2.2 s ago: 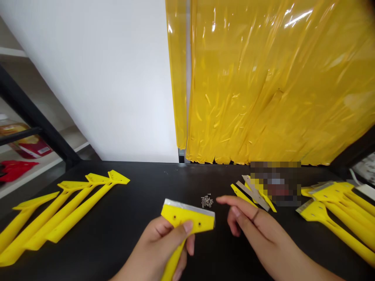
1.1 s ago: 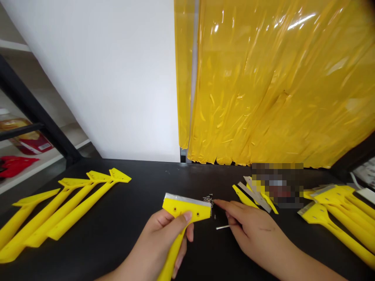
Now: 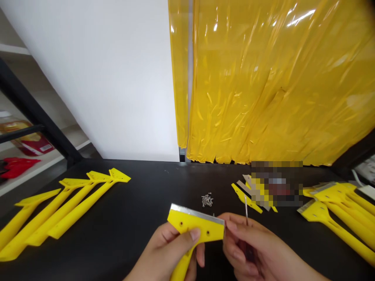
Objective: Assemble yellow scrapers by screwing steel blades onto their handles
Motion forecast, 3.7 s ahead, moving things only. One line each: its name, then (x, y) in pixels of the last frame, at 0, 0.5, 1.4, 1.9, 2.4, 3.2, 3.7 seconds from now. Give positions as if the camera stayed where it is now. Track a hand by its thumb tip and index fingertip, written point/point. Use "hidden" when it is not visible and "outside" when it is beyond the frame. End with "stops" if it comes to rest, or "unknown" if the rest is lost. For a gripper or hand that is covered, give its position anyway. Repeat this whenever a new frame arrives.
yellow scraper with steel blade: (189, 250) (189, 249) (180, 239) (174, 227) stops
small screwdriver with dark red handle: (248, 238) (246, 240) (248, 230) (247, 233) (246, 236) (242, 235) hidden
left hand: (198, 226)/(199, 262) (199, 224)/(200, 250) (190, 215)/(185, 245) (182, 202)/(181, 226) (183, 202)/(181, 221) stops
right hand: (225, 224)/(229, 242) (228, 231)/(233, 261) (231, 217)/(217, 224) unknown

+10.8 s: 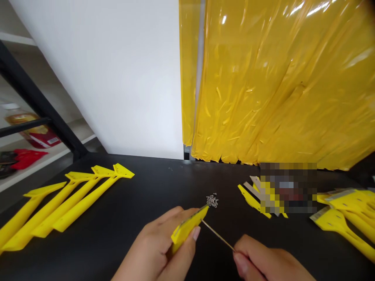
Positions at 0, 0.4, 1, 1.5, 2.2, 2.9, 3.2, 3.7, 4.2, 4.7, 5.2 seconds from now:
yellow scraper with steel blade: (183, 236) (171, 207) (174, 221) (177, 219) (177, 229) (192, 252) outside outside outside outside (206, 269)
small screwdriver with dark red handle: hidden hidden (234, 240) (236, 233) (234, 227) (240, 211) (253, 235) (256, 239) (256, 238) (261, 240) (253, 233)
small silver screw: hidden (189, 193) (199, 197) (200, 199) (204, 204) (224, 234) (232, 252) outside outside outside (237, 262)
left hand: (204, 231)/(209, 245) (187, 198)/(186, 212) (188, 191)/(192, 204) (191, 194)/(195, 202) (193, 199)/(198, 210) (206, 220)/(212, 239) outside (228, 273)/(221, 255) (226, 279)/(220, 256) (230, 278)/(222, 253) (214, 239)/(208, 238)

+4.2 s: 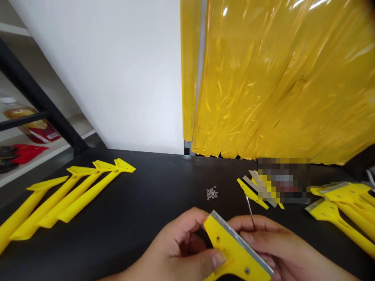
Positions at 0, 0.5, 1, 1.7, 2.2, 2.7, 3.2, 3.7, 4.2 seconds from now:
yellow scraper with steel blade: (227, 265) (227, 266) (206, 253) (181, 217) (178, 212) stops
small screwdriver with dark red handle: (254, 225) (258, 227) (251, 220) (242, 183) (243, 194) (248, 189) (243, 190) (246, 189) (255, 197)
small silver screw: (247, 270) (248, 272) (236, 247) (205, 198) (200, 191) (204, 196) (202, 196) (201, 195) (203, 199)
small silver screw: hidden hidden hidden hidden hidden hidden hidden (217, 189) (224, 197)
left hand: (225, 261)/(220, 241) (229, 259)/(222, 239) (214, 226)/(208, 226) (193, 190)/(189, 195) (188, 185)/(181, 193) (192, 189)/(187, 194) (191, 189)/(188, 191) (187, 185)/(185, 192) (188, 187)/(185, 194)
right hand: (241, 235)/(226, 236) (241, 237)/(228, 243) (238, 221)/(224, 220) (243, 190)/(249, 192) (236, 211)/(233, 177) (243, 188)/(244, 189) (239, 189)/(239, 190) (240, 188)/(241, 190) (248, 196)/(247, 198)

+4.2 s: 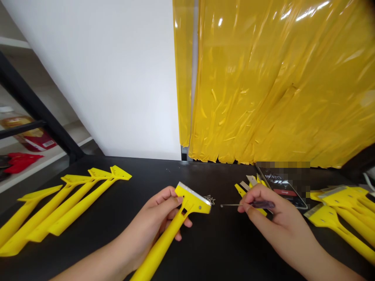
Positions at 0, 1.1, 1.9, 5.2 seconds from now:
yellow scraper with steel blade: (175, 224) (176, 226) (190, 253) (194, 243)
small screwdriver with dark red handle: (252, 205) (251, 208) (255, 245) hidden
small silver screw: (200, 208) (201, 210) (217, 250) hidden
small silver screw: (221, 205) (222, 210) (204, 226) hidden
left hand: (184, 196)/(181, 203) (186, 198)/(183, 206) (204, 225)/(203, 233) (201, 236)/(196, 249)
right hand: (245, 204)/(245, 206) (246, 207)/(245, 212) (247, 245)/(244, 246) unknown

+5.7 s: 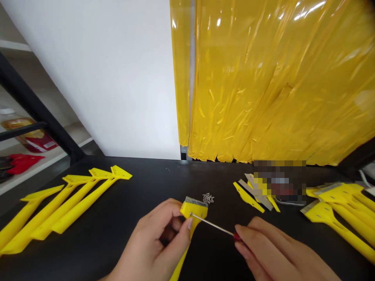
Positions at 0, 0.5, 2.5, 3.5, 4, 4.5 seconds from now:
yellow scraper with steel blade: (190, 230) (189, 230) (157, 221) (133, 192) (139, 185) (125, 200)
small screwdriver with dark red handle: hidden (236, 229) (231, 222) hidden hidden (275, 213)
yellow scraper with steel blade: (339, 228) (339, 228) (339, 228) (339, 228) (308, 239) (284, 247)
small silver screw: hidden (191, 212) (174, 186) hidden hidden hidden
left hand: (191, 221)/(189, 233) (192, 220)/(188, 232) (175, 192)/(174, 198) (148, 186)/(150, 163) (154, 176)/(152, 157) (203, 240)/(212, 215)

